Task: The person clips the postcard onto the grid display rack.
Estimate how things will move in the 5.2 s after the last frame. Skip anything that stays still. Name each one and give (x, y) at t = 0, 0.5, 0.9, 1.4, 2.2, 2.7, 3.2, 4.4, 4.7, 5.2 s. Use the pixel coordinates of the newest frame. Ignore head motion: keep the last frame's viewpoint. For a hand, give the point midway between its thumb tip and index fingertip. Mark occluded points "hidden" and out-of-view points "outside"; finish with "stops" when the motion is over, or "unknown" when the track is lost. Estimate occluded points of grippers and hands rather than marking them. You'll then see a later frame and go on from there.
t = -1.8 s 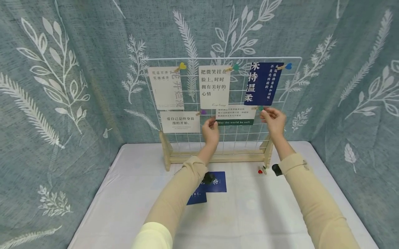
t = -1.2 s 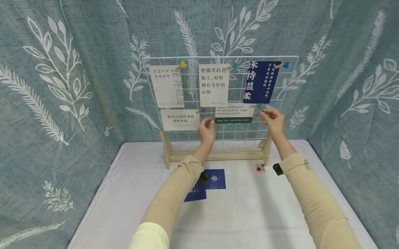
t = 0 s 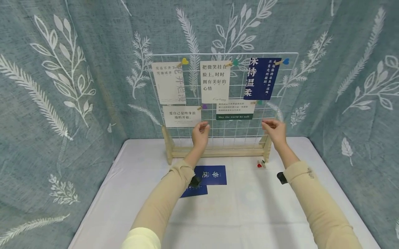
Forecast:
left hand: (201, 124) (198, 129) (200, 135) (202, 144) (203, 161) (200, 169) (199, 172) (196, 171) stops
right hand: (253, 122) (251, 129) (249, 134) (249, 143) (251, 157) (254, 164) (256, 168) (251, 169) (253, 168) (258, 168)

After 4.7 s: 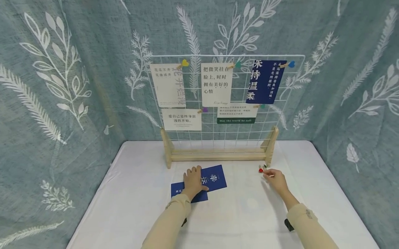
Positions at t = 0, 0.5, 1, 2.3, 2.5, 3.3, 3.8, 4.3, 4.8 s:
blue postcard with two large characters (幸运): (209, 178) (212, 180) (206, 180) (189, 178) (190, 179) (195, 180) (207, 177) (213, 178) (218, 179)
left hand: (197, 176) (195, 175) (188, 176) (175, 181) (175, 182) (179, 183) (190, 179) (196, 179) (201, 179)

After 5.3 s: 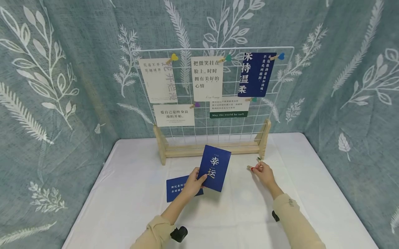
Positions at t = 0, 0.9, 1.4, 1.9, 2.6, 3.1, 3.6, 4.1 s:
blue postcard with two large characters (幸运): (214, 167) (221, 158) (224, 155) (225, 150) (227, 148) (229, 145) (233, 141) (239, 137)
wooden clip with red heart: (251, 169) (248, 161) (244, 159) (244, 155) (249, 148) (256, 142) (264, 134) (264, 130)
left hand: (198, 172) (204, 163) (207, 159) (210, 154) (209, 150) (213, 147) (216, 142) (223, 140)
right hand: (245, 168) (240, 160) (236, 158) (236, 156) (238, 149) (245, 142) (253, 133) (254, 129)

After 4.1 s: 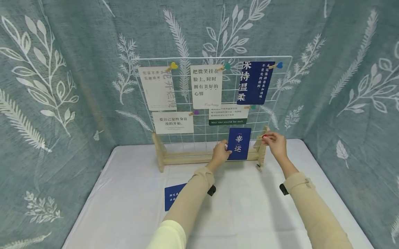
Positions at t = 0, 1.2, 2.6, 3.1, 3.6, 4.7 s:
blue postcard with two large characters (幸运): (239, 144) (243, 140) (242, 135) stops
wooden clip with red heart: (264, 136) (262, 127) (260, 126) stops
left hand: (222, 147) (227, 143) (218, 156) (213, 158) (214, 158) (193, 157)
right hand: (254, 135) (253, 125) (250, 126) (252, 126) (253, 126) (258, 134)

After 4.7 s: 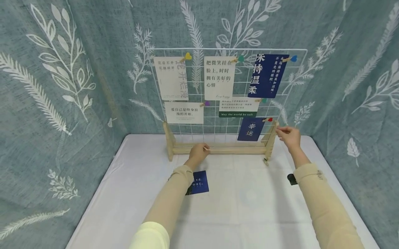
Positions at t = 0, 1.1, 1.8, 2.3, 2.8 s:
left hand: (202, 149) (188, 164) (183, 171) (180, 177) (179, 178)
right hand: (267, 129) (266, 153) (264, 163) stops

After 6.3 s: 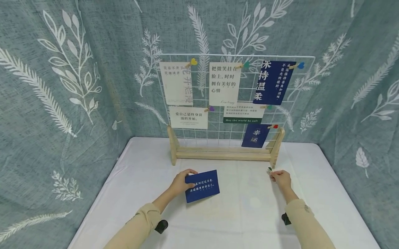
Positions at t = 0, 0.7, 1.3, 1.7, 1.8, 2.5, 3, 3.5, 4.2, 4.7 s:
blue postcard with two lines of small text: (202, 186) (202, 184) (207, 184) (207, 184) (207, 184) (208, 184) (209, 177) (209, 161) (211, 153) (208, 150)
wooden clip with dark green heart: (270, 170) (268, 170) (267, 170) (268, 169) (269, 169) (268, 171) (266, 174) (259, 174) (255, 170) (246, 162)
left hand: (188, 178) (187, 175) (189, 178) (188, 179) (187, 180) (188, 179) (188, 169) (189, 156) (190, 148) (188, 144)
right hand: (262, 173) (262, 172) (257, 169) (258, 169) (258, 169) (255, 172) (253, 172) (248, 173) (245, 169) (238, 160)

